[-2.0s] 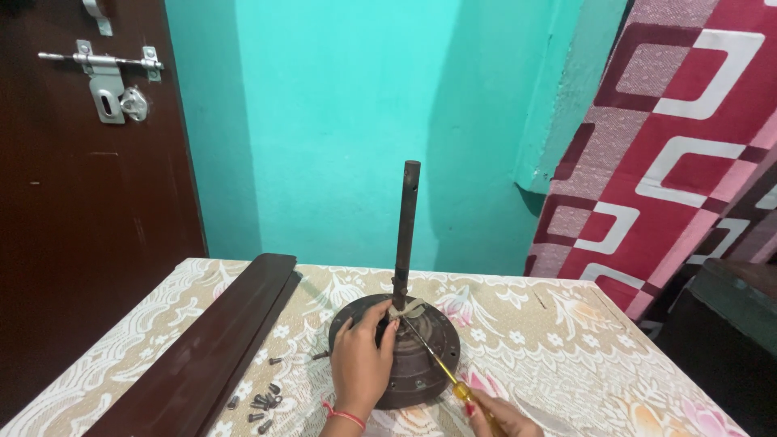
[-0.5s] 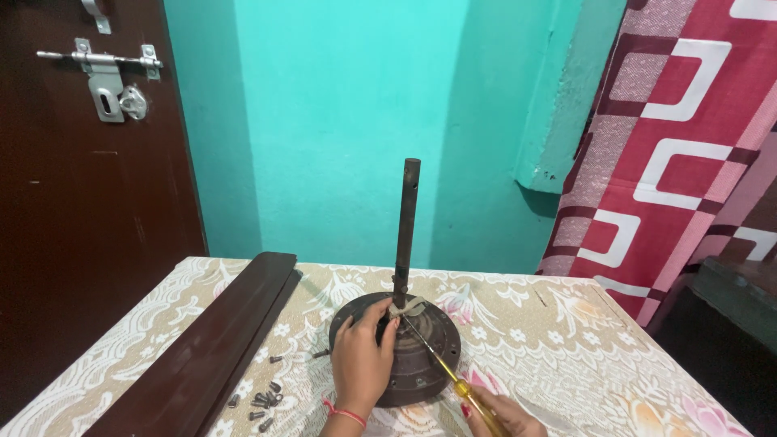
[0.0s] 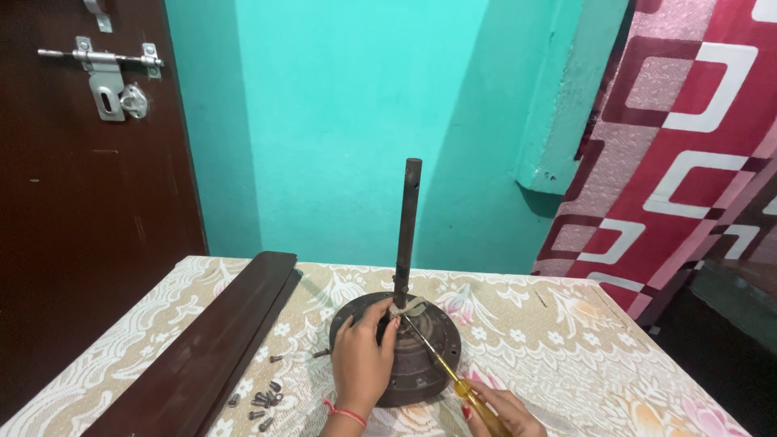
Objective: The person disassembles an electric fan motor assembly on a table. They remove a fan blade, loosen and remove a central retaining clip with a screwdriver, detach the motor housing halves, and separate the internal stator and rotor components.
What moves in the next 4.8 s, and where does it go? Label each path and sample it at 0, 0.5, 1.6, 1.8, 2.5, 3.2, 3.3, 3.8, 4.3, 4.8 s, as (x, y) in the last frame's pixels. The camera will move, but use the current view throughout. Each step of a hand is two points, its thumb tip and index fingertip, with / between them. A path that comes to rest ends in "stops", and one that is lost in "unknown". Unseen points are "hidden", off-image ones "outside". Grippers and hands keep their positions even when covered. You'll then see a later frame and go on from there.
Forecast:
yellow-handled screwdriver: (459, 384) (460, 384) (460, 387) (460, 388) (462, 387) (470, 394) (481, 394) (496, 421) (483, 417) (483, 417)
left hand: (393, 318)/(389, 302) (394, 320)/(390, 299) (395, 319)/(390, 302) (395, 320)/(391, 300) (396, 320)/(390, 299) (395, 321)/(391, 300) (396, 321)/(390, 301) (402, 328)/(393, 311) (405, 331)/(398, 315) (403, 333)/(396, 317)
right hand: (472, 406)/(474, 384) (473, 409)/(476, 385) (472, 406)/(477, 386) (475, 407)/(476, 393) (473, 413)/(476, 385) (482, 416)/(481, 394) (494, 414)/(487, 391) (517, 433)/(498, 410) (445, 347)/(447, 333) (421, 334)/(426, 324)

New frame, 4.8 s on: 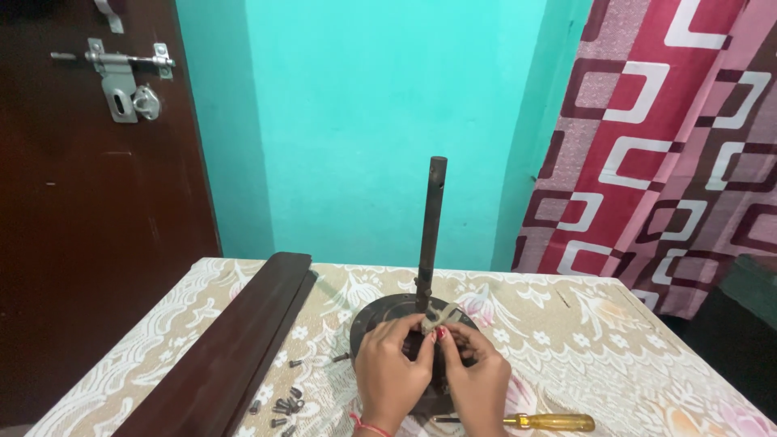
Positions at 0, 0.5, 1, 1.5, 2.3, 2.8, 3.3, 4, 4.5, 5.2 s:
beige plastic retaining clip: (438, 319) (440, 320) (432, 324) (297, 340) (295, 359) (305, 365) (293, 364) (289, 370) stops
left hand: (429, 336)/(421, 320) (431, 337)/(422, 322) (413, 346)/(410, 327) (288, 361)/(280, 347) (271, 354)/(268, 355) (291, 369)/(285, 352) (268, 349)/(269, 342) (287, 354)/(286, 346) (340, 366)/(341, 356) (380, 365)/(353, 343)
right hand: (445, 336)/(449, 326) (445, 345)/(452, 337) (450, 352)/(453, 341) (445, 359)/(442, 342) (305, 372)/(299, 360) (318, 377)/(315, 368) (320, 382)/(317, 372) (319, 381)/(311, 367) (440, 347)/(441, 329) (489, 353)/(493, 338)

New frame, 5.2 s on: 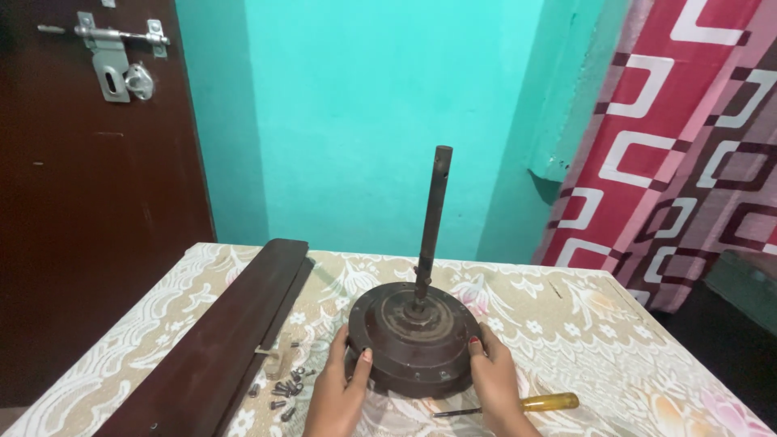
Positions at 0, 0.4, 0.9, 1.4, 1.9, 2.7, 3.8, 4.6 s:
left hand: (367, 350)/(341, 328) (368, 354)/(341, 334) (380, 358)/(343, 340) (381, 359)/(342, 344) (372, 350)/(345, 338) (366, 340)/(349, 324) (424, 288)/(414, 277) (424, 290)/(417, 276)
right hand: (474, 339)/(479, 325) (471, 344)/(464, 344) (467, 343)/(461, 350) (472, 342)/(470, 357) (479, 341)/(473, 357) (470, 367)/(474, 383) (436, 277)/(425, 280) (435, 278)/(427, 271)

